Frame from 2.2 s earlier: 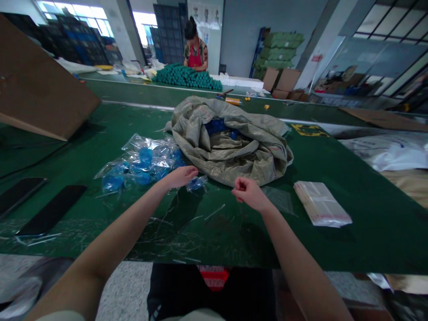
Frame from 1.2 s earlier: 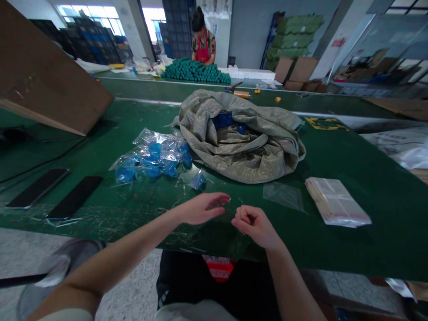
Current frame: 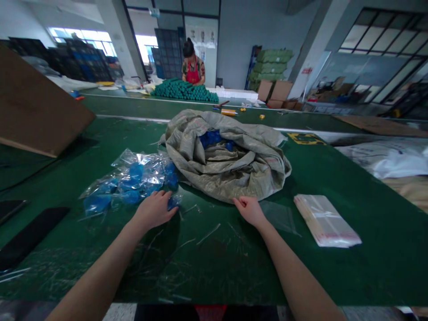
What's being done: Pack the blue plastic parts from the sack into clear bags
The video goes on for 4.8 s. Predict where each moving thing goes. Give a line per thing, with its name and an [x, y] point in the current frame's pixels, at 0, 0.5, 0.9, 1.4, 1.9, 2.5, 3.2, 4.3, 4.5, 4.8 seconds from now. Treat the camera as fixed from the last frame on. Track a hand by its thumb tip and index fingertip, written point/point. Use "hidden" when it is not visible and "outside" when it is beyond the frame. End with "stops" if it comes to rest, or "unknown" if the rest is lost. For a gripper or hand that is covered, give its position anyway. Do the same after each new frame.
small clear plastic bag: [280, 217] [280, 217] [280, 217] [266, 213] [243, 193] [219, 176] [217, 194] [229, 167] [230, 164] [232, 162]
left hand: [181, 205]/[177, 194] [228, 150]/[227, 148] unknown
right hand: [234, 200]/[246, 209] [237, 199]/[243, 209] [279, 204]/[282, 203] [284, 211]/[280, 210] [265, 196]/[261, 191] [231, 177]/[231, 179] [236, 169]/[237, 173] [234, 164]/[234, 165] [237, 163]/[239, 162] [233, 161]/[232, 166]

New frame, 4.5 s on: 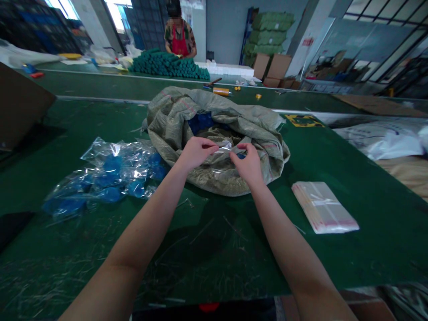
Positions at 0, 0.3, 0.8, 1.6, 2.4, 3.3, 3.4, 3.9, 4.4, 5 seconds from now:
round blue plastic part: [239, 157] [232, 162] [236, 159] [236, 161] [240, 160] [228, 156] stops
left hand: [219, 148]/[218, 149] [225, 148]/[227, 150] [226, 152]/[224, 153] [216, 146]/[215, 148] [218, 152]/[225, 153] [223, 162]/[226, 152] [223, 162]/[226, 152] [223, 163]/[226, 150] [224, 163]/[229, 150] [223, 163]/[231, 151]
right hand: [231, 151]/[234, 150] [227, 148]/[226, 154] [228, 149]/[226, 154] [230, 156]/[230, 161] [232, 157]/[232, 162] [227, 161]/[227, 151] [226, 162]/[227, 151] stops

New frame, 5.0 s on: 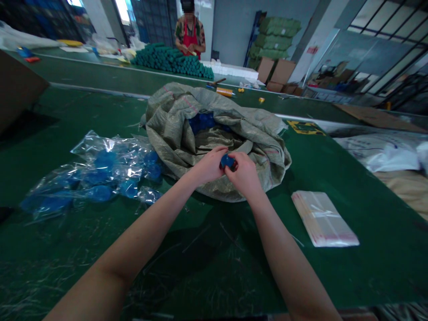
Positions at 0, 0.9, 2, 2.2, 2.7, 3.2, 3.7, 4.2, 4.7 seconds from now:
left hand: [223, 167]/[232, 155] [221, 155]/[223, 157] [222, 151]/[224, 153] [224, 153]/[224, 154] [225, 153]/[223, 151] [228, 159]/[226, 157] [230, 164]/[226, 159] [228, 158]/[226, 160] [218, 153]/[216, 156]
right hand: [229, 166]/[226, 158] [229, 167]/[228, 159] [227, 163]/[224, 155] [229, 158]/[231, 155] [235, 155]/[233, 158] [237, 154]/[235, 161] [236, 156]/[235, 163] [239, 160]/[237, 166] [236, 163]/[235, 169]

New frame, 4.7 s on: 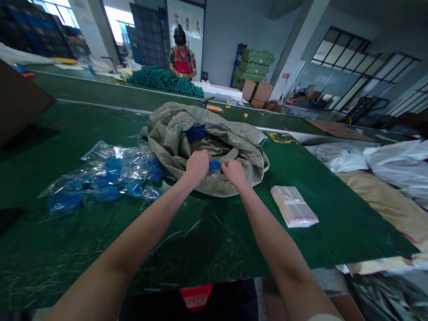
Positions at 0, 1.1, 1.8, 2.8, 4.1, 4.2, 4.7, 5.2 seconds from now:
small clear plastic bag: [215, 167] [214, 171] [218, 166] [216, 166] [220, 163] [220, 163] [219, 175] [220, 182]
round blue plastic part: [215, 165] [210, 177] [213, 172] [212, 172] [216, 170] [216, 170] [215, 180] [217, 185]
left hand: [210, 156]/[209, 159] [214, 155]/[212, 159] [206, 146]/[207, 149] [216, 161]/[214, 160] [213, 169]/[212, 169] [213, 172]/[211, 171] [210, 175]/[208, 175] [228, 166]/[230, 170]
right hand: [224, 163]/[224, 169] [226, 165]/[227, 172] [218, 174]/[217, 167] [222, 169]/[217, 168] [216, 173]/[218, 171] [216, 172]/[217, 171] [229, 164]/[228, 165] [229, 169]/[227, 168]

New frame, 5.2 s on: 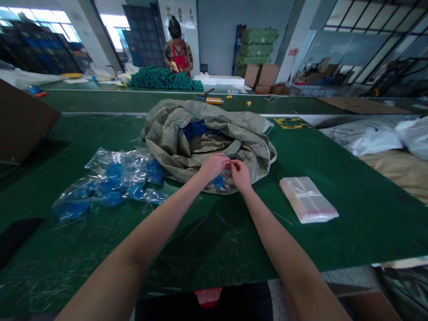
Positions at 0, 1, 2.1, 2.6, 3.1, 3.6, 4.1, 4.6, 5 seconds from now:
left hand: [228, 160]/[231, 164] [227, 163]/[229, 165] [176, 169]/[173, 169] [221, 170]/[220, 170] [219, 177]/[218, 171] [219, 177]/[219, 173] [215, 178]/[218, 177] [213, 181]/[217, 181] [211, 183]/[216, 184]
right hand: [230, 164]/[229, 163] [229, 164]/[226, 164] [234, 162]/[235, 164] [235, 162]/[236, 164] [225, 175]/[229, 174] [227, 178]/[229, 176] [229, 181]/[225, 180] [232, 186]/[225, 181] [233, 187]/[227, 183]

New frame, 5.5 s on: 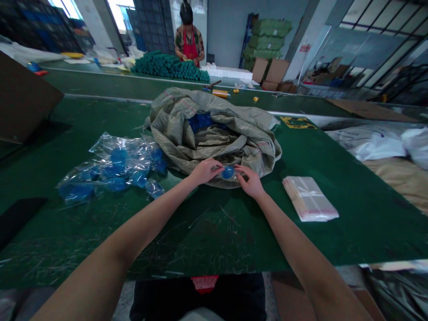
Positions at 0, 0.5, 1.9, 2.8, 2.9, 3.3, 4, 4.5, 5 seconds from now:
small clear plastic bag: [228, 172] [208, 165] [176, 182] [158, 182] [167, 177] [202, 169] [210, 173] [210, 174] [206, 177]
round blue plastic part: [228, 172] [209, 165] [176, 183] [157, 182] [168, 181] [203, 167] [210, 173] [210, 174] [206, 177]
left hand: [224, 170]/[223, 170] [190, 160]/[197, 169] [213, 225]/[213, 223] [200, 228]/[198, 230] [189, 211]/[188, 217] [201, 172]/[202, 170] [198, 182]/[200, 174] [198, 178]/[198, 178] [195, 175]/[195, 172]
right hand: [236, 175]/[233, 170] [214, 162]/[217, 159] [176, 175]/[180, 176] [154, 186]/[157, 179] [170, 180]/[169, 168] [208, 175]/[205, 164] [210, 176]/[218, 164] [208, 178]/[217, 165] [205, 182]/[213, 169]

